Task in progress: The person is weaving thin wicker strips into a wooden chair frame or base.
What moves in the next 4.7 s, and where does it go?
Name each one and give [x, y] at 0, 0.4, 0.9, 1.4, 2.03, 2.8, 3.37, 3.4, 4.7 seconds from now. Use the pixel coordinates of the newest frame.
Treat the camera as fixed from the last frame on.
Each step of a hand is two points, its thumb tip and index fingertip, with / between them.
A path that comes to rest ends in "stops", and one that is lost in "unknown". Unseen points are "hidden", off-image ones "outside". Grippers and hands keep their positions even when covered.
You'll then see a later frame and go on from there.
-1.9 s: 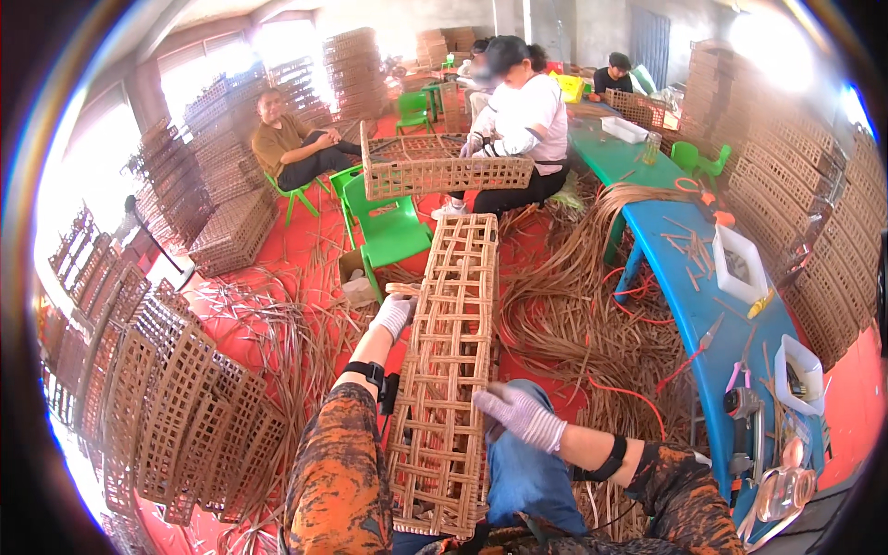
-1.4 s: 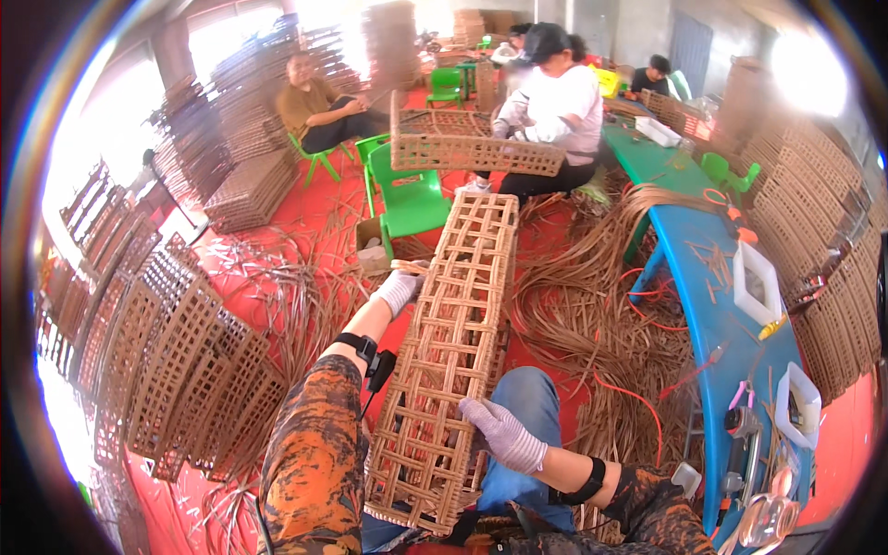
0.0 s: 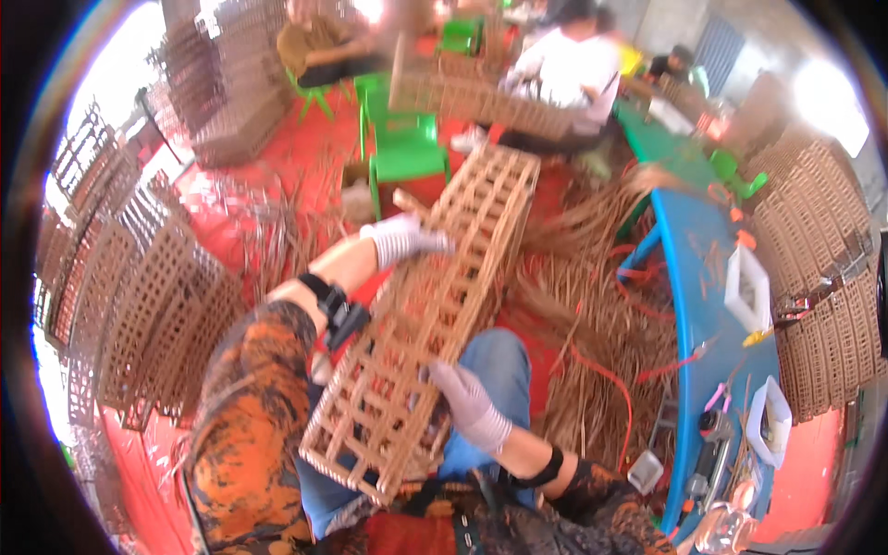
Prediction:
woven wicker lattice basket frame: [430, 316] [416, 307] [413, 317] [393, 297] [395, 290] [391, 273] [404, 270] [404, 270] [419, 259]
left hand: [451, 252]/[449, 232] [404, 269]/[399, 234] [301, 432]/[314, 403] [253, 348]/[276, 340] [283, 356]/[268, 329] [256, 339]/[270, 309] [254, 334]/[266, 302] [254, 334]/[266, 302] [370, 178]/[373, 176]
right hand: [436, 367]/[422, 382] [434, 356]/[417, 372] [444, 349]/[426, 367] [401, 324]/[378, 338] [388, 316]/[369, 334] [334, 310]/[327, 324] [488, 308]/[483, 307] [495, 310]/[491, 310] [458, 276]/[456, 265]

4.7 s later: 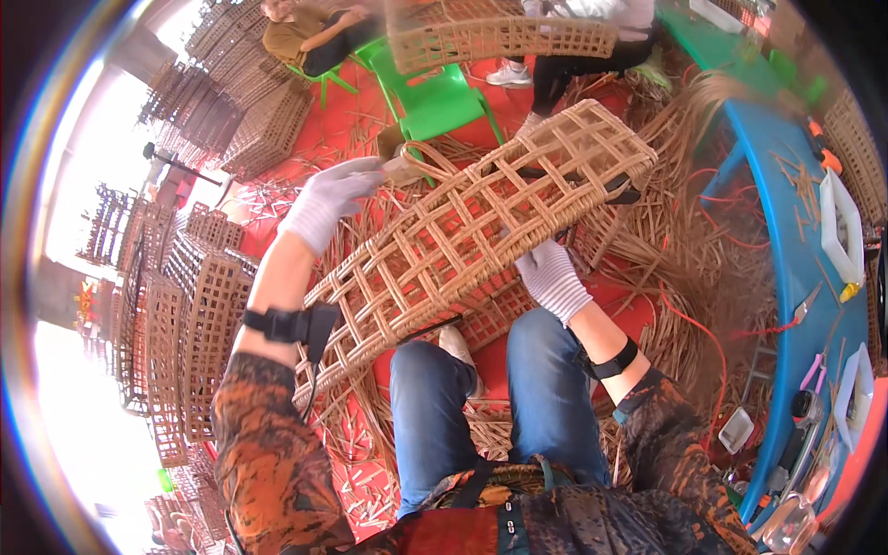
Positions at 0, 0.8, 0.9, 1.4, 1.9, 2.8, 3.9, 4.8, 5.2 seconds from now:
woven wicker lattice basket frame: [465, 239] [487, 235] [488, 236] [489, 237] [479, 246] [478, 243] [475, 247] [487, 237] [478, 235]
left hand: [368, 173]/[379, 164] [454, 173]/[455, 178] [459, 166]/[457, 169] [462, 181]/[464, 183] [466, 179]/[470, 179] [464, 178]/[469, 179] [458, 163]/[463, 164] [450, 170]/[455, 163] [449, 168]/[454, 167]
right hand: [516, 250]/[512, 236] [493, 217]/[483, 208] [493, 220]/[483, 212] [493, 219]/[481, 213] [519, 209]/[502, 205] [515, 218]/[498, 210] [512, 208]/[499, 203] [485, 233]/[485, 230] [476, 222]/[477, 215]

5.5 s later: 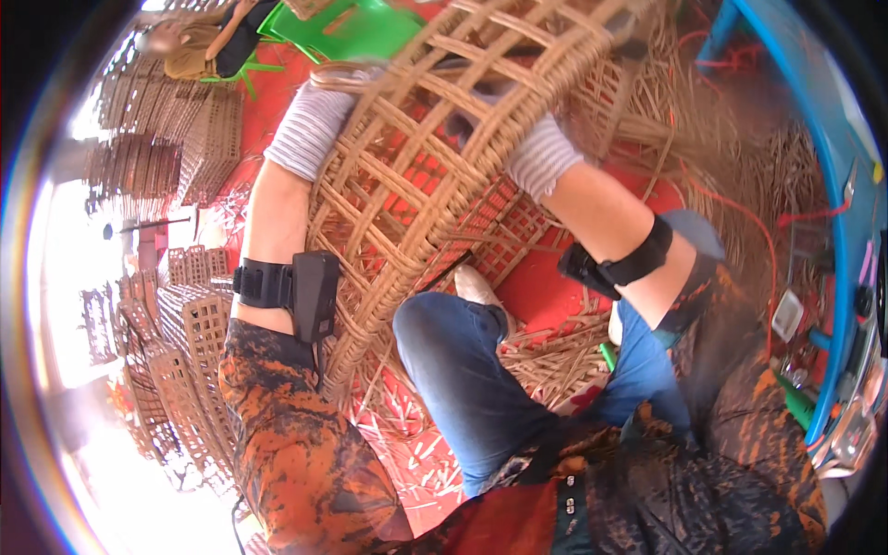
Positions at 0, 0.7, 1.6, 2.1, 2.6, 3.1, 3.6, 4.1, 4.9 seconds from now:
woven wicker lattice basket frame: [444, 166] [442, 165] [427, 166] [408, 177] [416, 164] [404, 161] [422, 121] [428, 122] [391, 107]
thin wicker strip: [347, 79] [348, 64] [569, 126] [569, 126] [439, 64] [422, 63] [418, 65] [423, 84] [440, 79]
left hand: [367, 74]/[375, 78] [379, 62]/[387, 59] [308, 108]/[326, 110] [313, 173]/[294, 124] [284, 150]/[277, 112] [275, 159]/[264, 122] [277, 168]/[269, 125] [275, 181]/[265, 131] [297, 190]/[290, 133]
right hand: [453, 132]/[456, 122] [456, 131]/[462, 119] [393, 116]/[402, 144] [389, 93]/[389, 109] [381, 109]/[383, 89] [336, 105]/[342, 85] [338, 106]/[346, 84] [325, 110]/[334, 109] [363, 112]/[370, 116]

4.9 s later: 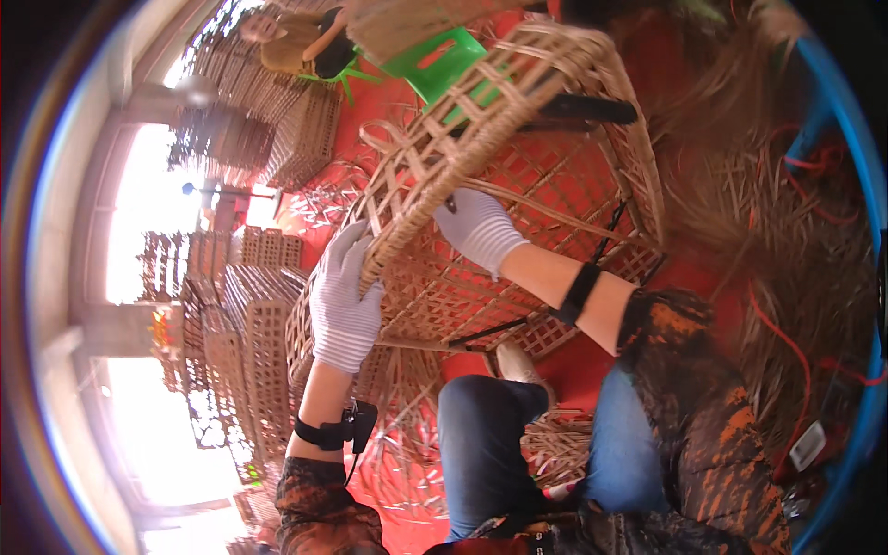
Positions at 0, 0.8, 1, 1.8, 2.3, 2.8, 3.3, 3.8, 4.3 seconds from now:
woven wicker lattice basket frame: [465, 215] [524, 451] [544, 440] [494, 484] [467, 437] [431, 465] [423, 460] [431, 463] [443, 451]
thin wicker strip: [513, 198] [446, 511] stops
left hand: [371, 283]/[368, 234] outside [380, 498]/[369, 469] [415, 505]/[402, 488] [413, 496]/[395, 478] [416, 481]/[404, 469] stops
right hand: [439, 210]/[448, 210] [678, 482]/[652, 443] [686, 459]/[661, 424] [677, 501]/[660, 473] [603, 455]/[601, 445] [467, 491]/[459, 467] [488, 480]/[469, 473] [488, 485]/[483, 460] unknown

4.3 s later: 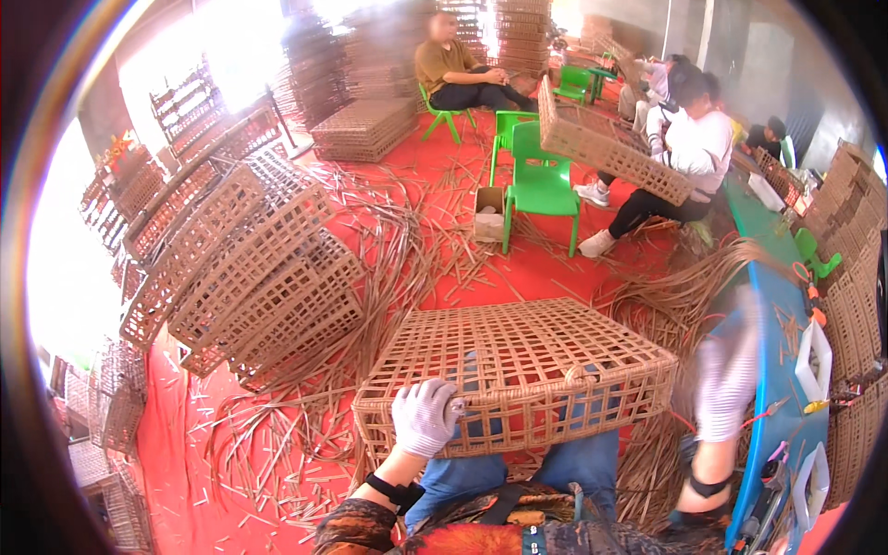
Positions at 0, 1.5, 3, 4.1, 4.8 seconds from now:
woven wicker lattice basket frame: [513, 375] [526, 371] [542, 360] [533, 359] [526, 362]
left hand: [456, 403]/[453, 390] [452, 400]/[448, 390] [452, 400]/[444, 392] [454, 399]/[449, 388] [529, 398]/[530, 372]
right hand: [710, 337]/[750, 296] [587, 375]/[593, 367] [587, 378]/[591, 371] [612, 344]/[621, 349] [590, 371]/[592, 357]

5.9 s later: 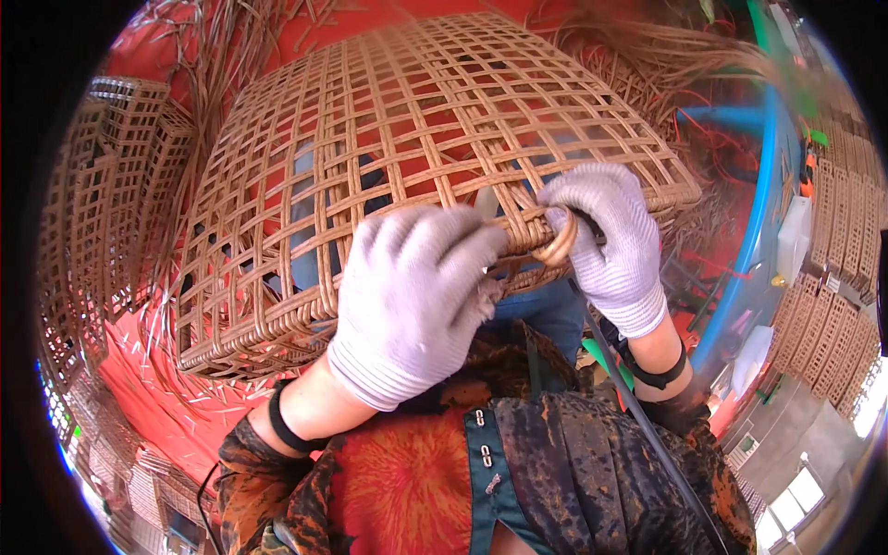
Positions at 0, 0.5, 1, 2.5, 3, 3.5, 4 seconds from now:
woven wicker lattice basket frame: [416, 173] [448, 175] [484, 199] outside outside outside outside
thin wicker strip: [558, 241] [527, 212] [494, 180] [520, 76] [475, 118] [456, 102] [432, 39]
left hand: [478, 290]/[497, 232] [501, 242]/[511, 178] [503, 242]/[496, 180] outside unknown
right hand: [560, 215]/[561, 194] [553, 211]/[559, 194] [550, 336]/[548, 329] [543, 101]/[540, 98] [576, 362]/[580, 363] [510, 101]/[510, 68] [474, 33]/[472, 25]

